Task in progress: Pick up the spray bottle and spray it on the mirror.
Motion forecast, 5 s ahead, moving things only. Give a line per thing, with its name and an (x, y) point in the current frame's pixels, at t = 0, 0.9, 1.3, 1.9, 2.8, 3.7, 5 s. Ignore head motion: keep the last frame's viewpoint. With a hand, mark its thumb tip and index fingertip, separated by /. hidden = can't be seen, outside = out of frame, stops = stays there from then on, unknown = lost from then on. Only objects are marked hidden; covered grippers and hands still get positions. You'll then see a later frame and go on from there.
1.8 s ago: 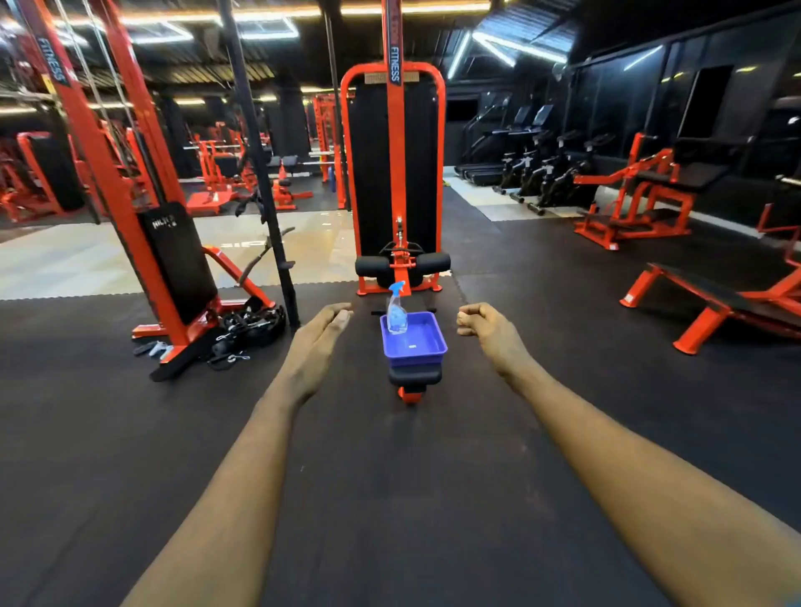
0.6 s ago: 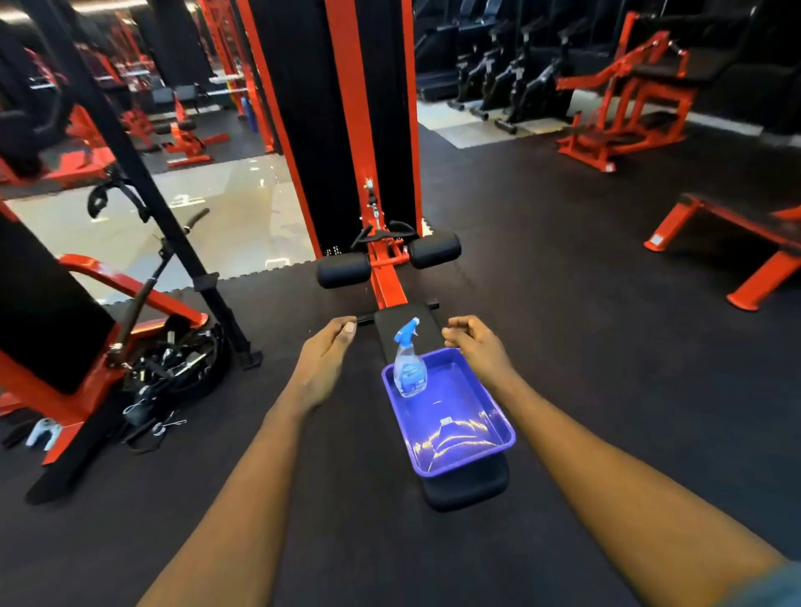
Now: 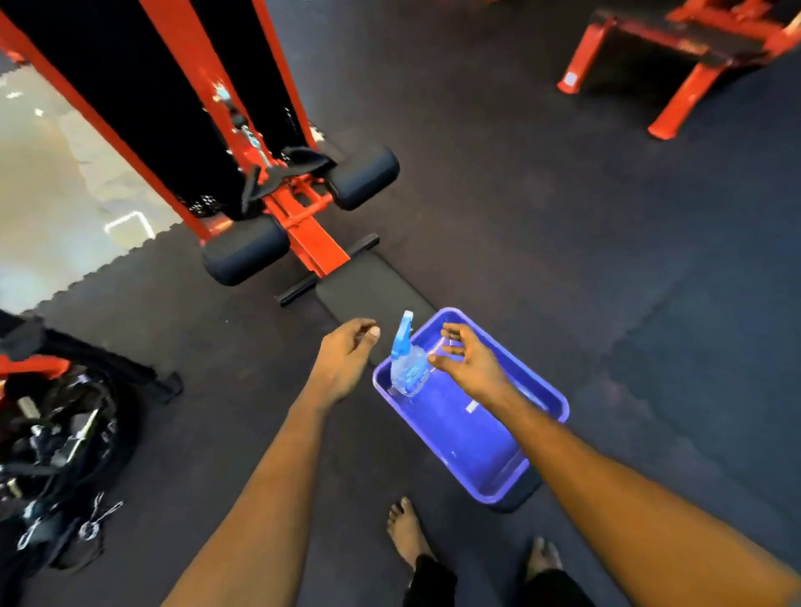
clear spray bottle with blue nozzle: (407, 362) (414, 319) (449, 290) (470, 303) (473, 312) (482, 322) (467, 326)
left hand: (373, 333)/(373, 328) (411, 284)/(399, 298) (412, 201)/(388, 243) (398, 227)/(406, 237) (400, 233)/(380, 245) (405, 272)/(398, 280) (403, 260)/(389, 267)
right hand: (430, 362)/(441, 334) (391, 336)/(423, 286) (412, 288)/(432, 281) (412, 306)/(434, 293) (411, 309)/(429, 275) (420, 314)/(431, 279) (407, 323)/(422, 272)

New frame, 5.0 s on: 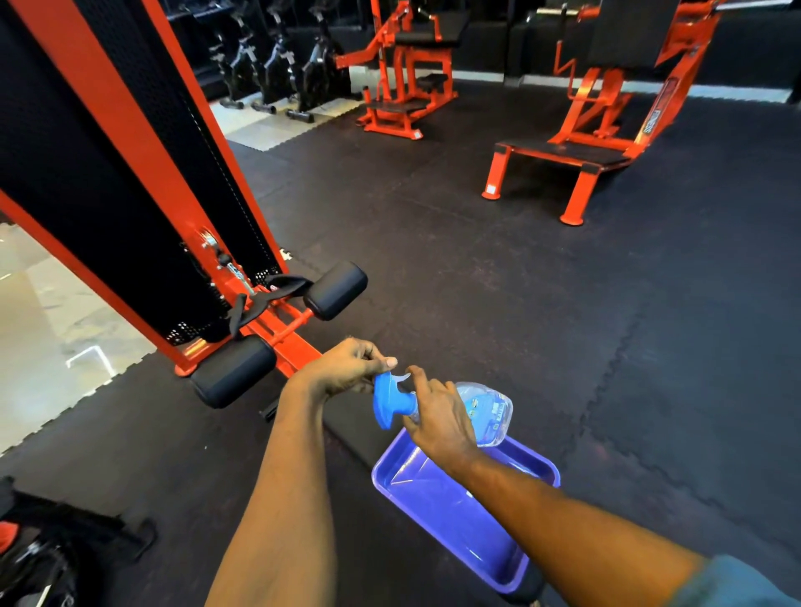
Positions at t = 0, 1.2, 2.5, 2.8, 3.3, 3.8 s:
clear spray bottle with blue nozzle: (453, 408) (459, 417) (457, 415) (459, 413) (464, 419) (463, 423)

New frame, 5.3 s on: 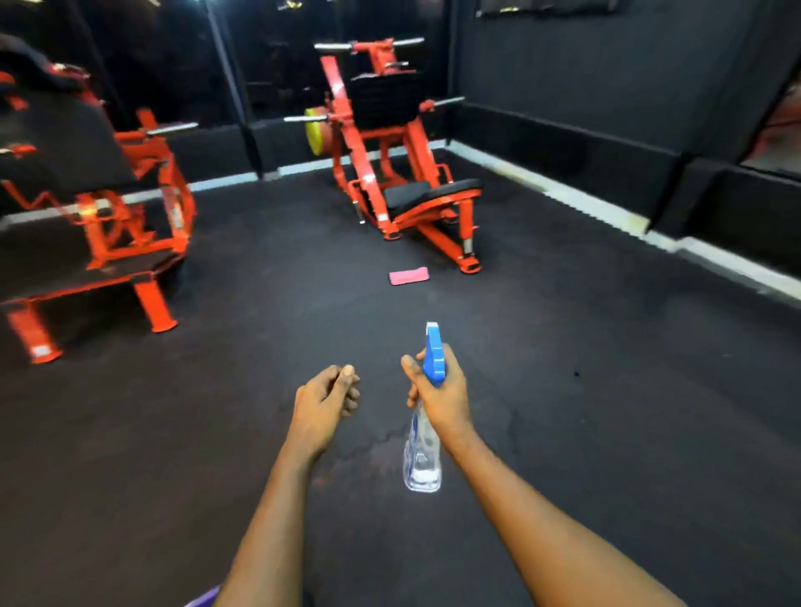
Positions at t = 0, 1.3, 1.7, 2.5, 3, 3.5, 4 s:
clear spray bottle with blue nozzle: (425, 419) (760, 208) (746, 167) (755, 122) (752, 86) (786, 46) outside
left hand: (347, 371)/(358, 387) (722, 209)/(714, 209) (724, 170)/(738, 193) (734, 137)/(743, 146) (745, 86)/(749, 99) (776, 45)/(786, 49) outside
right hand: (405, 358)/(423, 368) (789, 154)/(789, 172) (767, 116)/(767, 132) (768, 86)/(771, 88) (764, 56)/(766, 58) (800, 16)/(799, 22) outside

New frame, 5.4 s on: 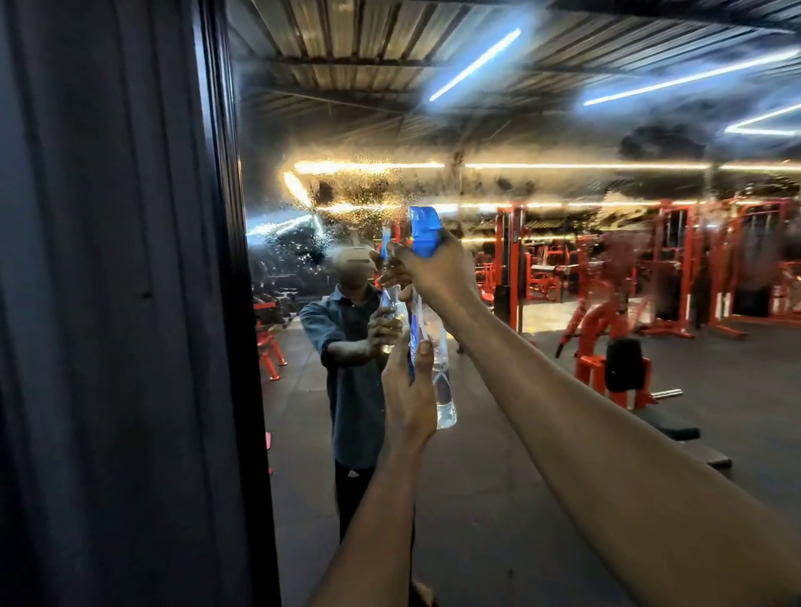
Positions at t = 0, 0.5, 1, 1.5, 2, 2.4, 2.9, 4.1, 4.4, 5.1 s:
clear spray bottle with blue nozzle: (428, 328) (466, 319) (543, 325) (560, 317) (617, 310) (699, 314) (693, 312) outside outside outside
left hand: (427, 334)/(429, 328) (466, 326)/(465, 320) (549, 332)/(538, 329) (571, 321)/(550, 316) (620, 314)/(606, 316) (719, 320)/(675, 320) (706, 321)/(667, 329) outside outside outside
right hand: (392, 243)/(409, 246) (441, 237)/(451, 249) (505, 234)/(525, 245) (525, 236)/(547, 251) (589, 233)/(610, 247) (665, 238)/(685, 241) (659, 236)/(680, 247) outside outside outside

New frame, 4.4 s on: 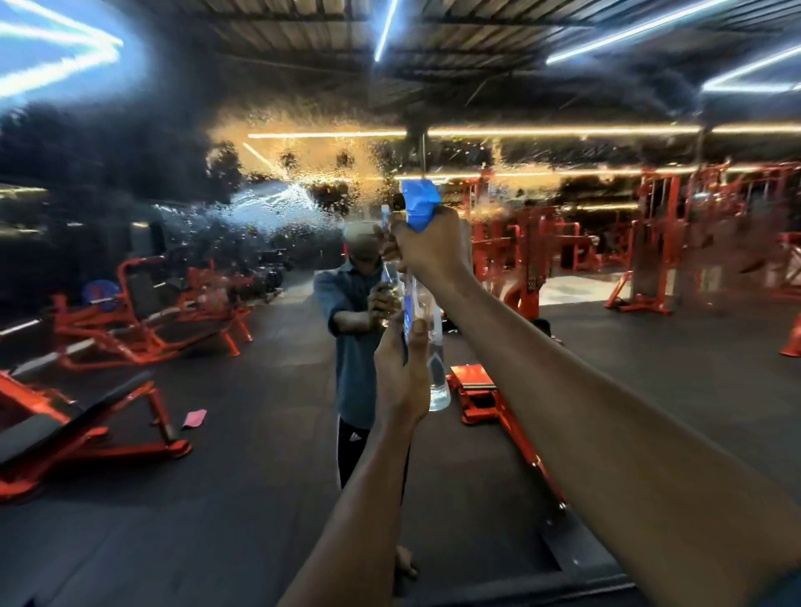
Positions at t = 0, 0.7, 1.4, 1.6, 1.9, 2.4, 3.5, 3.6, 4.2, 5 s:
clear spray bottle with blue nozzle: (423, 305) (489, 274) (616, 267) (650, 268) (692, 263) (758, 259) outside outside outside outside
left hand: (421, 312)/(425, 295) (488, 281)/(493, 294) (620, 272)/(621, 285) (660, 273)/(654, 278) (702, 269)/(681, 281) (764, 265)/(755, 283) outside outside outside outside
right hand: (387, 215)/(404, 230) (472, 205)/(479, 211) (595, 204)/(609, 209) (623, 205)/(630, 211) (667, 200)/(685, 206) (735, 198)/(750, 209) outside outside outside outside

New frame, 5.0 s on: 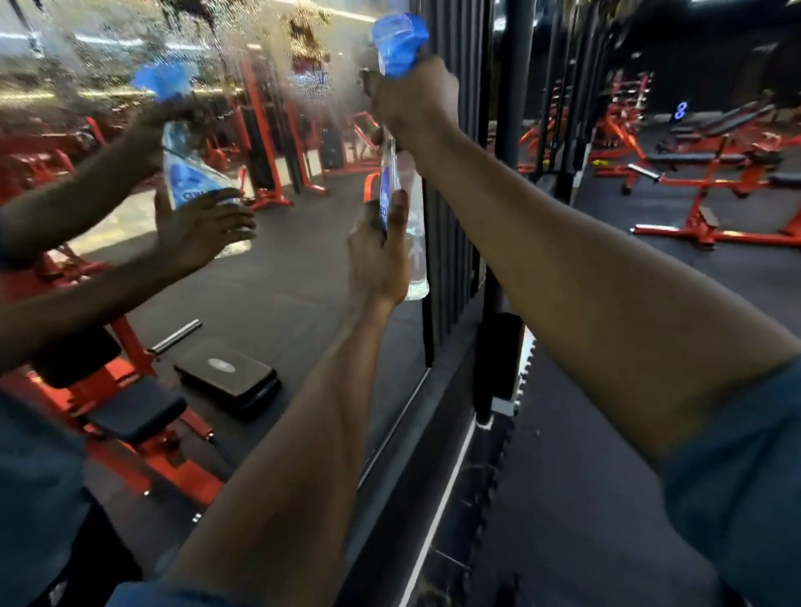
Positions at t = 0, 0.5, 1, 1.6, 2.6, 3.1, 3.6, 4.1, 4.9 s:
clear spray bottle with blue nozzle: (402, 173) (394, 133) (434, 122) (481, 97) (488, 177) (440, 194) (274, 331) hidden hidden
left hand: (395, 194)/(403, 211) (382, 150)/(397, 181) (433, 129)/(429, 153) (492, 98)/(476, 128) (501, 171)/(481, 202) (459, 192)/(441, 221) (301, 327)/(293, 362) unknown
right hand: (372, 73)/(388, 79) (368, 19)/(385, 23) (410, 27)/(420, 32) (460, 21)/(472, 27) (459, 95)/(466, 109) (384, 102)/(397, 128) (116, 202)/(161, 231) unknown

